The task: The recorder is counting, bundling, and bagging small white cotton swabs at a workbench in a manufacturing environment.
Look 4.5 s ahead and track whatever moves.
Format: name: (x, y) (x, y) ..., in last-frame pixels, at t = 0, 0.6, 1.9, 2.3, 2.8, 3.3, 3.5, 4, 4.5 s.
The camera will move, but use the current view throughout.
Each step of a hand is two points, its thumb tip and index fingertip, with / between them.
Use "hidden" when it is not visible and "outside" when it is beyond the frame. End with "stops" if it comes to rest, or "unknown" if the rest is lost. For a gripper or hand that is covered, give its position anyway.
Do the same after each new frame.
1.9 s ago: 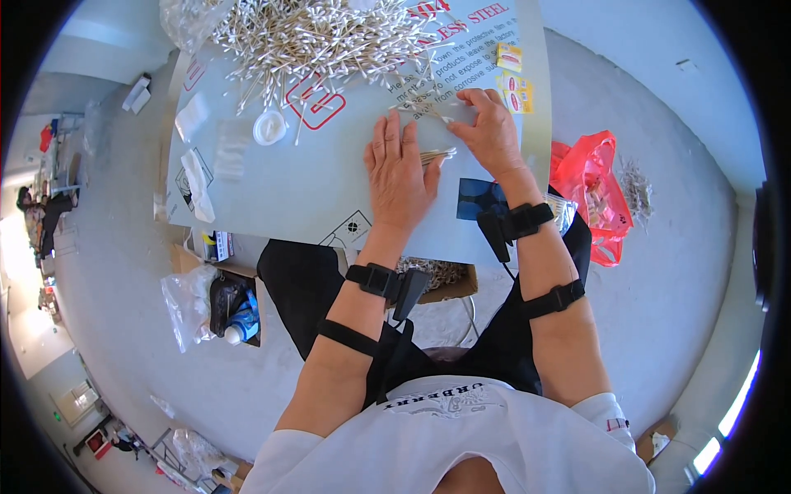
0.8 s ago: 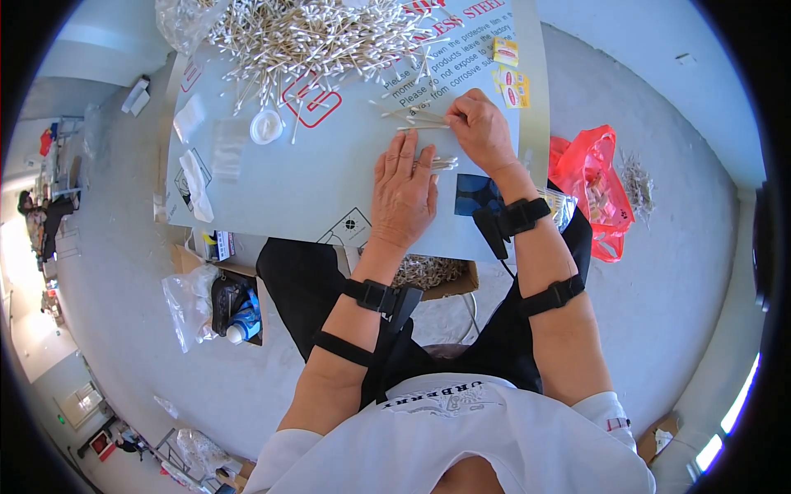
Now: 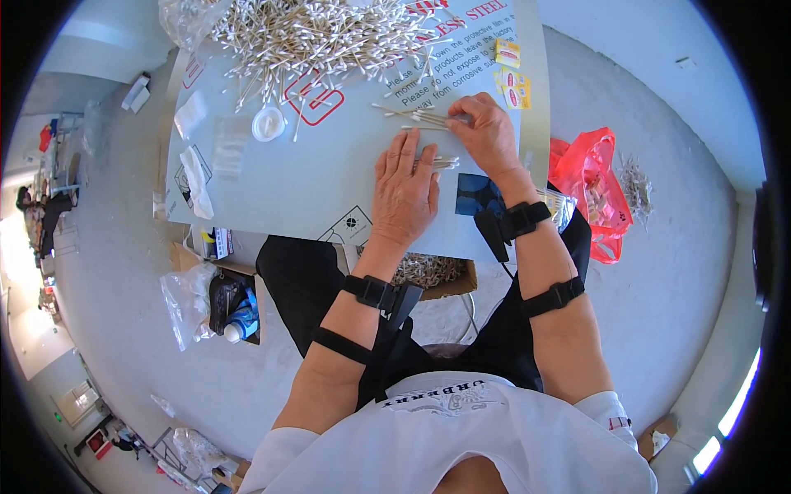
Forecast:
bundle of cotton swabs: (440, 163) (447, 162) (448, 159) (448, 149) (446, 154) (450, 156) (447, 156) (446, 157) (446, 179)
few loose cotton swabs: (426, 119) (409, 118) (436, 134) hidden hidden hidden hidden hidden hidden
left hand: (431, 177)/(433, 147) (452, 180)/(444, 136) (453, 183)/(441, 138) (446, 187)/(437, 142) (451, 184)/(437, 141) (452, 183)/(440, 140) (452, 181)/(436, 134) (455, 179)/(433, 130) (449, 196)/(429, 153)
right hand: (452, 120)/(453, 116) (435, 110)/(433, 105) (442, 122)/(448, 123) (414, 73)/(443, 76) (450, 87)/(455, 92) (448, 108)/(460, 111) (444, 125)/(456, 127) (455, 132)/(455, 130) (476, 161)/(469, 143)

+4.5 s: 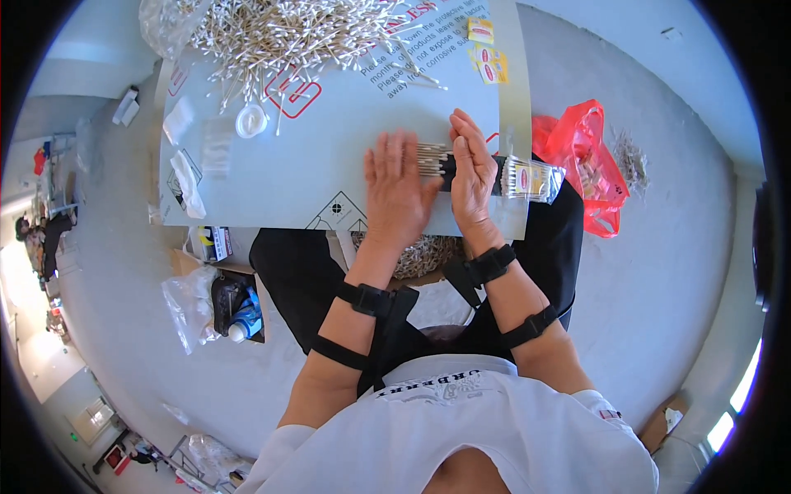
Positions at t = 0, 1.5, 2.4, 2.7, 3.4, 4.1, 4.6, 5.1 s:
bundle of cotton swabs: (428, 159) (449, 169) stops
left hand: (433, 176)/(408, 135) (458, 198)/(438, 145) unknown
right hand: (455, 139)/(447, 122) (476, 160)/(472, 150) (467, 183)/(467, 177) (463, 185)/(464, 182) (462, 179)/(463, 164) (470, 184)/(468, 179) stops

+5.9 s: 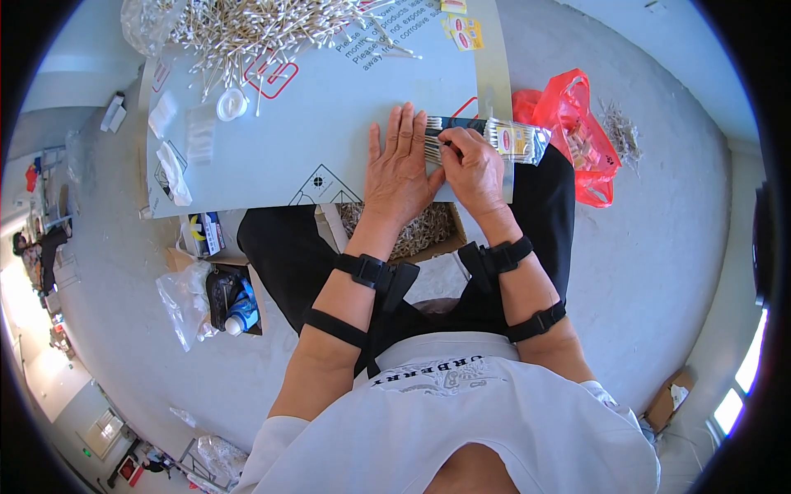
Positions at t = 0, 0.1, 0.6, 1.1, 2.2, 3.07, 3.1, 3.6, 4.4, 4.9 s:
bundle of cotton swabs: (431, 138) (431, 138) (431, 138) (435, 147) (436, 136) (439, 135) (441, 135) (452, 135) (473, 136) (482, 136)
left hand: (441, 167)/(419, 113) (441, 167)/(419, 114) (442, 166)/(418, 114) (448, 170)/(423, 114) (409, 111)/(405, 89) (443, 169)/(426, 116) (443, 169)/(426, 116) unknown
right hand: (445, 148)/(443, 135) (445, 148)/(443, 133) (444, 145)/(444, 131) (424, 60)/(429, 53) (464, 110)/(460, 94) (489, 143)/(505, 104) (496, 144)/(513, 105) (488, 151)/(503, 112) (527, 128)/(529, 112) (525, 124)/(504, 129)

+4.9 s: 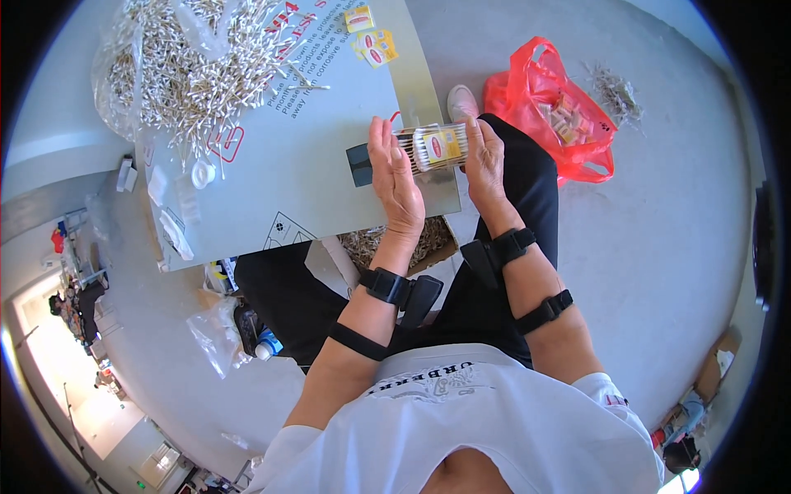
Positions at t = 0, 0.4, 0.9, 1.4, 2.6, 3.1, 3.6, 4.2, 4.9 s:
bundle of cotton swabs: (412, 149) (413, 152) (415, 152) (415, 153) (415, 153) (416, 154) (416, 155) (413, 154) (435, 146)
clear swab bag with yellow label: (441, 146) (443, 144) (444, 144) (445, 144) hidden (443, 144) (444, 145) (440, 144) (457, 142)
left hand: (395, 147)/(374, 118) (391, 130)/(390, 125) (394, 136)/(395, 134) (387, 129)/(390, 131) (389, 126)/(388, 129) (407, 130)/(407, 133) (375, 141)/(379, 140) (398, 135)/(390, 109) (417, 147)/(395, 114)

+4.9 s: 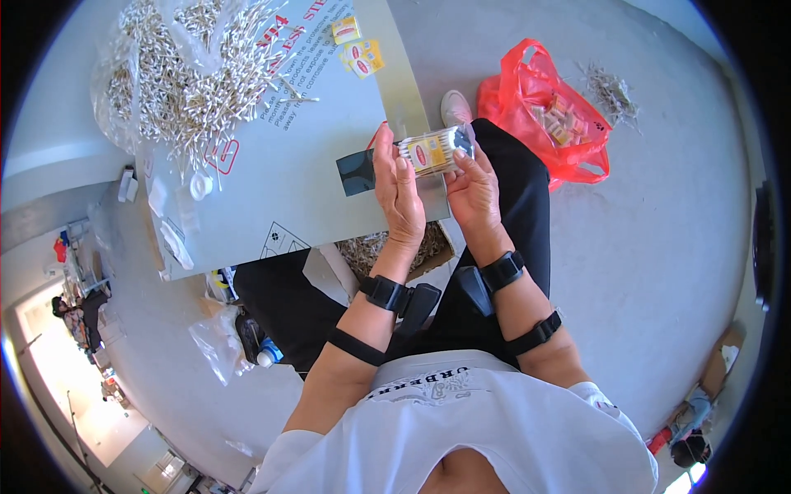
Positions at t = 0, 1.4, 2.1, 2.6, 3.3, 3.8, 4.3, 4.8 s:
bundle of cotton swabs: (423, 153) (427, 153) (433, 150) (426, 151) (433, 152) (443, 146) (446, 146) (449, 145)
clear swab bag with yellow label: (435, 151) (439, 150) (446, 146) (432, 150) (443, 150) (450, 144) stops
left hand: (402, 156)/(382, 123) (401, 154)/(384, 125) (408, 155)/(389, 125) (392, 159)/(378, 126) (388, 163)/(385, 134) (380, 154)/(392, 129) (383, 129)/(398, 128) (381, 152)/(398, 153)
right hand: (455, 154)/(464, 132) (446, 141)/(467, 121) (438, 143)/(460, 127) (418, 150)/(449, 130) (423, 151)/(435, 137) (420, 150)/(429, 140) (428, 145)/(435, 133) (424, 151)/(432, 139)

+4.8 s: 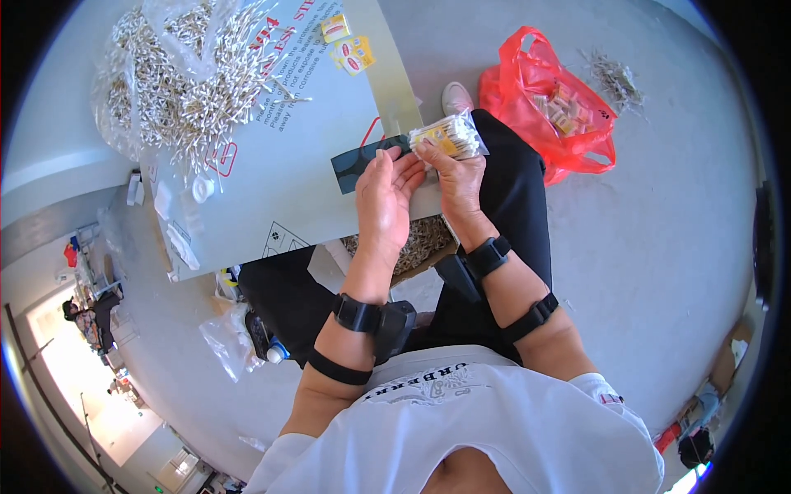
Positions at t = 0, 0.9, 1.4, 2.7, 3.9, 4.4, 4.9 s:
bundle of cotton swabs: (446, 138) (454, 138) (454, 137) (460, 140) (517, 122) (418, 184) hidden
clear swab bag with yellow label: (449, 137) (456, 138) (455, 137) (461, 140) (516, 122) (416, 184) (392, 184)
left hand: (377, 148)/(396, 148) (361, 129)/(386, 128) (374, 119)/(388, 109) (405, 144)/(396, 131) (408, 151)/(404, 136) (400, 199)/(397, 193) (381, 194)/(379, 189)
right hand: (420, 145)/(428, 133) (429, 137)/(440, 125) (425, 139)/(437, 124) (439, 135)/(442, 130) (501, 111)/(506, 109) (415, 161)/(415, 180) (405, 189)/(394, 175)

